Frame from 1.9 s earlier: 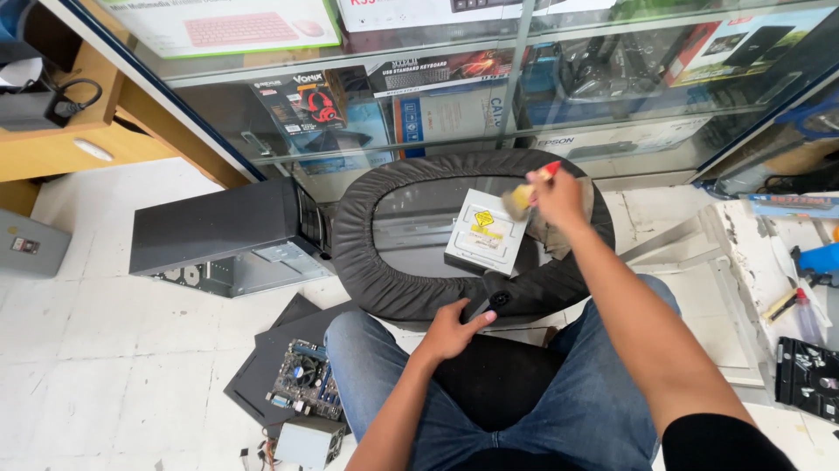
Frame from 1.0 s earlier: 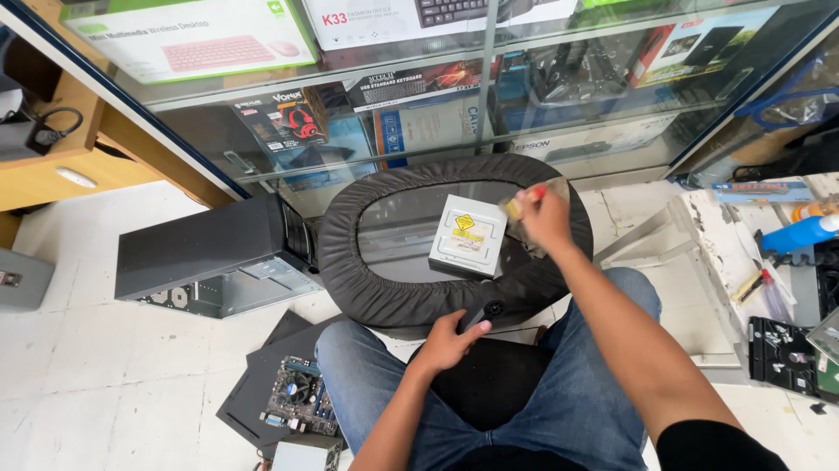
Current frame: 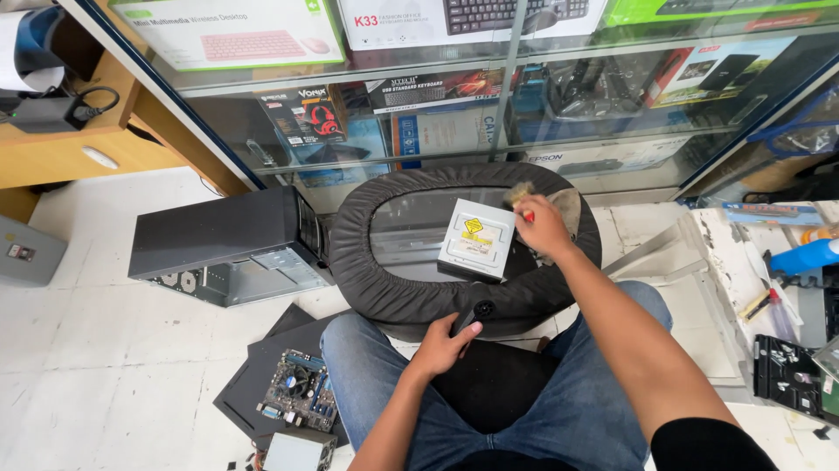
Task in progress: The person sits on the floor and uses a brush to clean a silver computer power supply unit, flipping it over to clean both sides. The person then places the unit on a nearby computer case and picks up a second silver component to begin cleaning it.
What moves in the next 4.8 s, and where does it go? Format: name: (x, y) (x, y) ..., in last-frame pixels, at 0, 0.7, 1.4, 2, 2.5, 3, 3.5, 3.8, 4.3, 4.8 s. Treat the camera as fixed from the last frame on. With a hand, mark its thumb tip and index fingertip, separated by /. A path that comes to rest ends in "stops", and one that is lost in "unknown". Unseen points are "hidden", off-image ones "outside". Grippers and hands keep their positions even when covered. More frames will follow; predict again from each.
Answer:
paintbrush with red-tipped wooden handle: (523, 201) (509, 226) stops
silver optical drive with yellow sticker: (477, 241) (470, 239) (471, 248) (477, 232) (481, 238) (481, 238) (478, 238) (475, 242) (476, 261) (459, 256)
black handheld air blower: (472, 315) (467, 320) (464, 316) (453, 314) (464, 313) (463, 303) (461, 303) (456, 306) (481, 301) (462, 309)
left hand: (482, 324)/(467, 343) (478, 328)/(462, 348) (471, 325)/(462, 346) (460, 320)/(454, 343) (472, 318)/(465, 340) (470, 312)/(465, 333) (468, 311)/(463, 331) (464, 313)/(459, 333) (493, 319)/(479, 332) (472, 327)/(462, 338)
right hand: (516, 218)/(517, 212) (475, 288)/(477, 219) (485, 270)/(476, 236) (495, 215)/(494, 206) (498, 238)/(489, 209) (501, 236)/(492, 212) (500, 241)/(498, 215) (497, 248)/(492, 219) (492, 271)/(490, 245) (485, 293)/(468, 265)

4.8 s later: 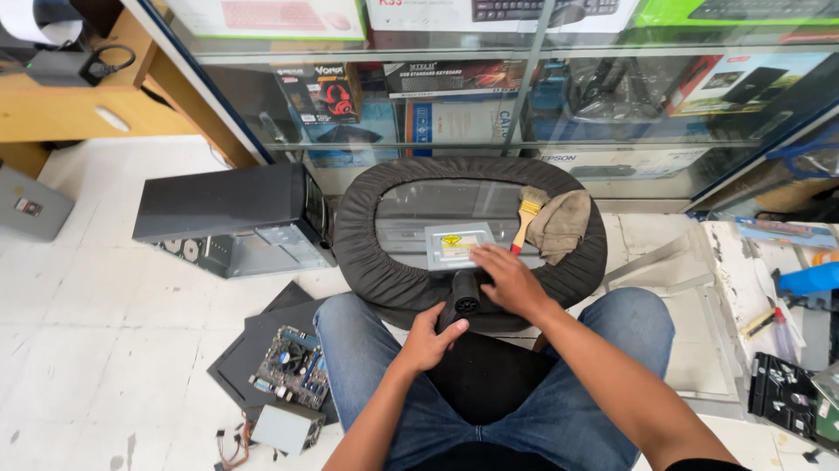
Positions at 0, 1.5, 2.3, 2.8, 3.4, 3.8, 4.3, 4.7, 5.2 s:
silver optical drive with yellow sticker: (461, 247) (481, 236) stops
black handheld air blower: (460, 300) (471, 289) (474, 288) (477, 285) (469, 283) (458, 294) (445, 287) stops
left hand: (468, 319)/(456, 329) (473, 301)/(481, 304) (474, 300)/(480, 299) (477, 298)/(484, 296) (470, 294)/(479, 290) (477, 306)/(464, 291) (445, 308)/(432, 280) (449, 310)/(441, 284) (455, 303)/(430, 268)
right hand: (484, 287)/(470, 257) (487, 245)/(503, 220) (486, 245)/(504, 220) (488, 243)/(504, 219) (488, 247)/(505, 220) (487, 254)/(505, 229) (488, 262)/(503, 242) stops

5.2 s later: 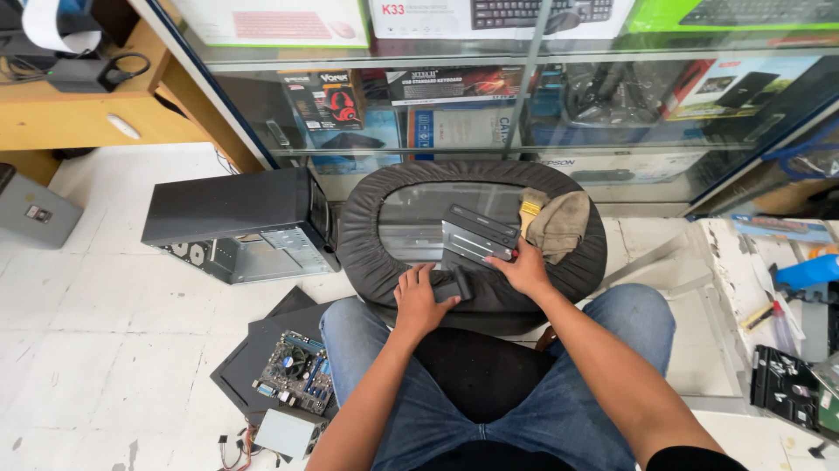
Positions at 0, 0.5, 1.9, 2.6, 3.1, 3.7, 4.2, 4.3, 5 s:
silver optical drive with yellow sticker: (480, 237) (388, 260) (261, 191) stops
black handheld air blower: (451, 287) (426, 299) (455, 293) (455, 293) (465, 288) stops
silver power supply with colored cables: (288, 433) (288, 433) (288, 433) (288, 433) (288, 433) (274, 426) (280, 424) (271, 430) (208, 349)
left hand: (458, 299)/(432, 265) (372, 284)/(335, 236) (270, 215)/(268, 189) (279, 221)/(274, 193) (319, 346)/(316, 339) (291, 403)/(256, 450) (289, 416)/(272, 457) (279, 421)/(266, 463) (197, 383)/(215, 377)
right hand: (490, 260)/(505, 247) (408, 266)/(395, 238) (472, 262)/(472, 261) (475, 261)/(475, 265) (479, 258)/(478, 263) (472, 256)/(476, 264) (474, 255)/(476, 262) stops

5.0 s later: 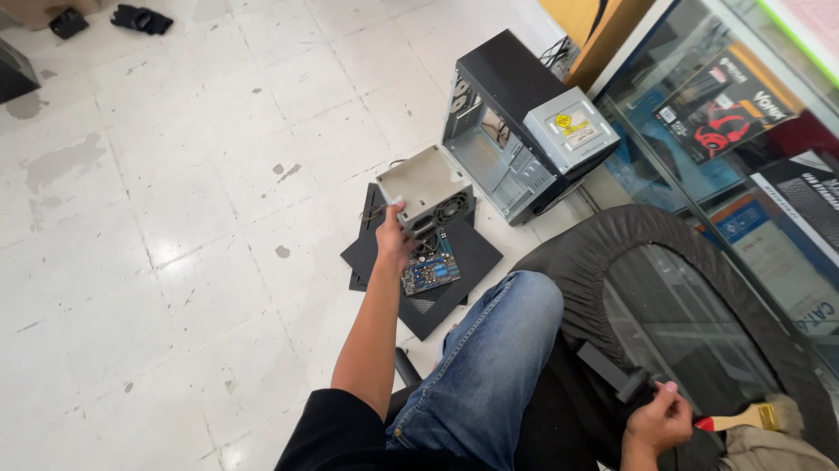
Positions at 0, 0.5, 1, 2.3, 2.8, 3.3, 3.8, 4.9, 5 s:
black handheld air blower: (617, 374) (626, 390) (637, 387) (644, 376) (681, 403) (683, 387) (697, 410) (698, 377) (695, 378)
silver power supply with colored cables: (426, 191) (592, 209) (708, 315) (697, 335) stops
left hand: (402, 206)/(406, 211) (556, 223)/(546, 211) (721, 343)/(656, 301) (646, 404)/(638, 368) (691, 441)/(672, 394) (678, 415)/(673, 372) (653, 387)/(646, 361) (617, 363)/(605, 346) (615, 363)/(605, 346)
right hand: (675, 383)/(662, 385) (645, 387)/(653, 389) (624, 391)/(640, 379) (640, 393)/(682, 387) (681, 407)/(680, 385) (682, 392)/(682, 378) (702, 422)/(698, 387) (708, 385)/(695, 359) (702, 387)/(689, 360)

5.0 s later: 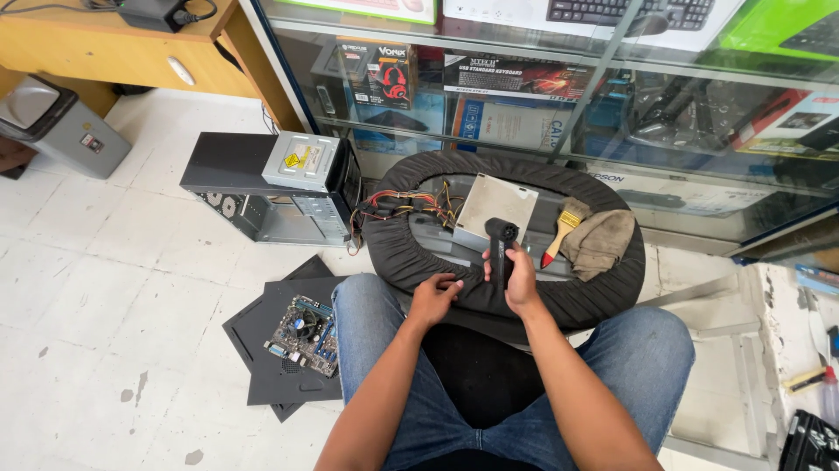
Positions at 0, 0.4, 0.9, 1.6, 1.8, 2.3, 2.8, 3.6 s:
black handheld air blower: (499, 246) (515, 255) (503, 257) (486, 243) (494, 238) (538, 202) (525, 195) (495, 203)
left hand: (462, 283)/(453, 277) (465, 284)/(455, 277) (462, 284)/(455, 279) (463, 284)/(456, 277) (463, 283)/(456, 277) (462, 282)/(455, 277) (463, 283)/(456, 278) (463, 268)/(466, 261)
right hand: (506, 248)/(489, 238) (522, 258)/(506, 245) (510, 262)/(494, 245) (493, 238)/(477, 239) (492, 232)/(485, 234) (530, 215)/(547, 202) (521, 206)/(536, 194) (490, 214)/(503, 198)

